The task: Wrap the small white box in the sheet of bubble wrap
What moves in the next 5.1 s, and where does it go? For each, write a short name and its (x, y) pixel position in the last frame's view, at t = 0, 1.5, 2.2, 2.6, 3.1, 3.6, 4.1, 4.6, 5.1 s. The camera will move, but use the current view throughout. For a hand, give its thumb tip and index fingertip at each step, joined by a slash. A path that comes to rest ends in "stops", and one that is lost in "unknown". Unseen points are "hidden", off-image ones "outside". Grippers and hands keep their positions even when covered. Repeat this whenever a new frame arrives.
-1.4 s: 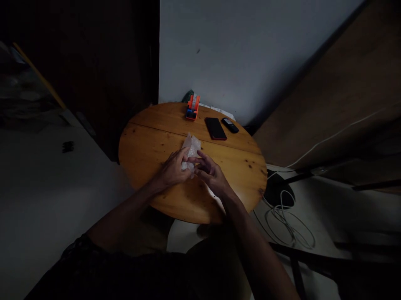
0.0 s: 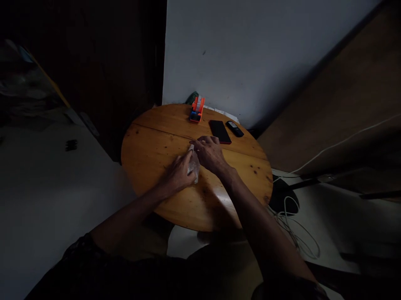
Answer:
sheet of bubble wrap: (194, 165) (195, 154) (194, 154) (194, 156) (189, 170) (190, 174) (192, 166) (192, 160) (191, 163)
left hand: (191, 171)/(194, 150) (192, 171)/(200, 165) (192, 172)/(199, 167) (190, 171)/(194, 165) (190, 171)/(191, 157) (187, 180)/(193, 166) (192, 172)/(194, 166) (194, 159)/(195, 149) (192, 162)/(189, 146)
right hand: (196, 150)/(188, 143) (198, 144)/(201, 143) (193, 140)/(199, 142) (195, 144)/(199, 147) (192, 173)/(191, 174) (190, 180)/(187, 178) (193, 162)/(193, 163) (194, 167)/(199, 142) (197, 160)/(202, 147)

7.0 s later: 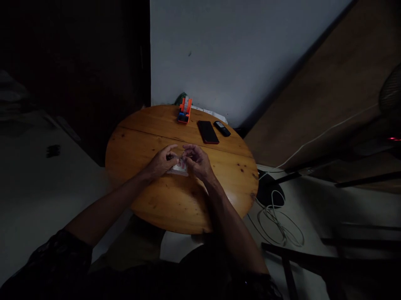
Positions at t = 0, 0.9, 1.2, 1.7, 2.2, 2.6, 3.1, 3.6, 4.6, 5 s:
left hand: (179, 161)/(179, 146) (179, 161)/(178, 150) (180, 161)/(180, 149) (175, 154)/(175, 146) (172, 154)/(173, 147) (176, 160)/(178, 149) (178, 160)/(178, 151) (181, 165)/(181, 150) (183, 170)/(184, 147) (183, 162)/(183, 159)
right hand: (181, 157)/(183, 148) (183, 169)/(179, 171) (184, 167)/(179, 168) (193, 155)/(192, 156) (183, 175)/(181, 160) (177, 166)/(180, 166) (189, 151)/(190, 156) (204, 143)/(202, 149) (193, 149)/(192, 155) (201, 144)/(198, 149)

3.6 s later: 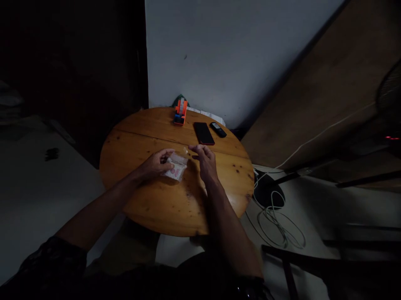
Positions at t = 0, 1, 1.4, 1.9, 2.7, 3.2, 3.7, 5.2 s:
sheet of bubble wrap: (176, 167) (178, 165) (176, 171) (172, 168) (173, 158) (174, 159) (175, 160) (171, 174)
small white box: (175, 171) (175, 173) (172, 174) (168, 176) (168, 176) (168, 176) (168, 176) (172, 170)
left hand: (175, 167)/(176, 152) (176, 171)/(178, 149) (175, 164)/(177, 160) (172, 163)/(175, 157) (160, 155)/(160, 150) (156, 149)/(157, 141) (165, 166)/(172, 151) (173, 181)/(168, 151)
right hand: (196, 144)/(195, 150) (186, 151)/(186, 157) (194, 146)/(192, 150) (179, 154)/(184, 161) (196, 152)/(195, 156) (198, 158)/(199, 148) (188, 159)/(188, 152) (175, 175)/(170, 161)

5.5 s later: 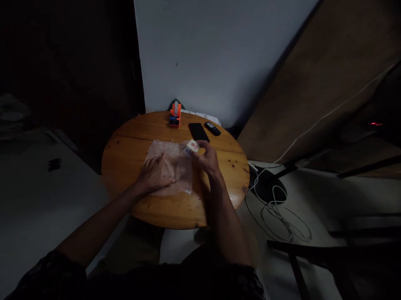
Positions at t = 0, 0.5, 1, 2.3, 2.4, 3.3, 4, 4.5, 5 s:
small white box: (192, 148) (210, 153) (210, 153) (210, 153) (208, 152) (177, 158) (171, 162) (171, 161) (168, 165)
left hand: (172, 179)/(165, 153) (173, 179)/(169, 158) (167, 172)/(169, 163) (177, 190)/(179, 171) (176, 190)/(179, 172) (164, 177)/(167, 166) (161, 179)/(162, 158) stops
right hand: (191, 153)/(193, 145) (187, 159)/(182, 151) (181, 166)/(176, 158) (194, 155)/(192, 146) (204, 154)/(208, 142) (178, 164)/(178, 154) (174, 169)/(172, 157) (174, 169)/(172, 157) (171, 171)/(170, 162)

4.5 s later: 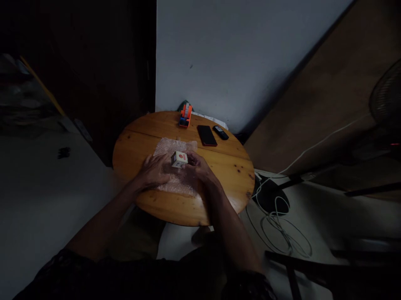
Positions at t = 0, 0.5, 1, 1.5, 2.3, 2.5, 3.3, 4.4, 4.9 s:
sheet of bubble wrap: (175, 169) (175, 169) (173, 162) (174, 161) (180, 157) (179, 159) (179, 156) (174, 156) (180, 155)
left hand: (168, 176)/(169, 155) (167, 176)/(169, 155) (165, 176)/(168, 158) (164, 184)/(171, 180) (173, 158)/(171, 158) stops
right hand: (181, 168)/(180, 156) (178, 170)/(177, 161) (179, 170)/(176, 158) (178, 168)/(176, 159) (185, 160)/(186, 156) (187, 162)/(187, 159) (183, 164)/(180, 162) (173, 166)/(168, 160) (173, 166)/(168, 159)

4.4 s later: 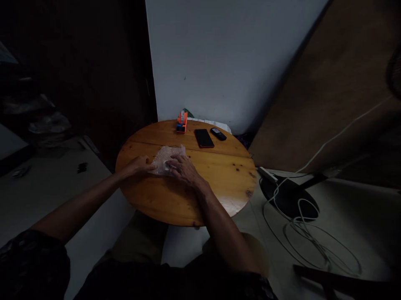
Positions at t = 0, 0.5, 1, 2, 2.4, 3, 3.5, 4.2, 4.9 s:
sheet of bubble wrap: (167, 159) (172, 157) (174, 158) (180, 160) (178, 159) (176, 154) (177, 152) (179, 159) (181, 160)
right hand: (169, 169)/(165, 164) (169, 170)/(164, 163) (173, 168)/(172, 158) (192, 170)/(197, 158) (181, 161)/(186, 156) (176, 164)/(179, 157) (174, 173)/(175, 155) (185, 160)/(183, 150) (188, 151)/(192, 148)

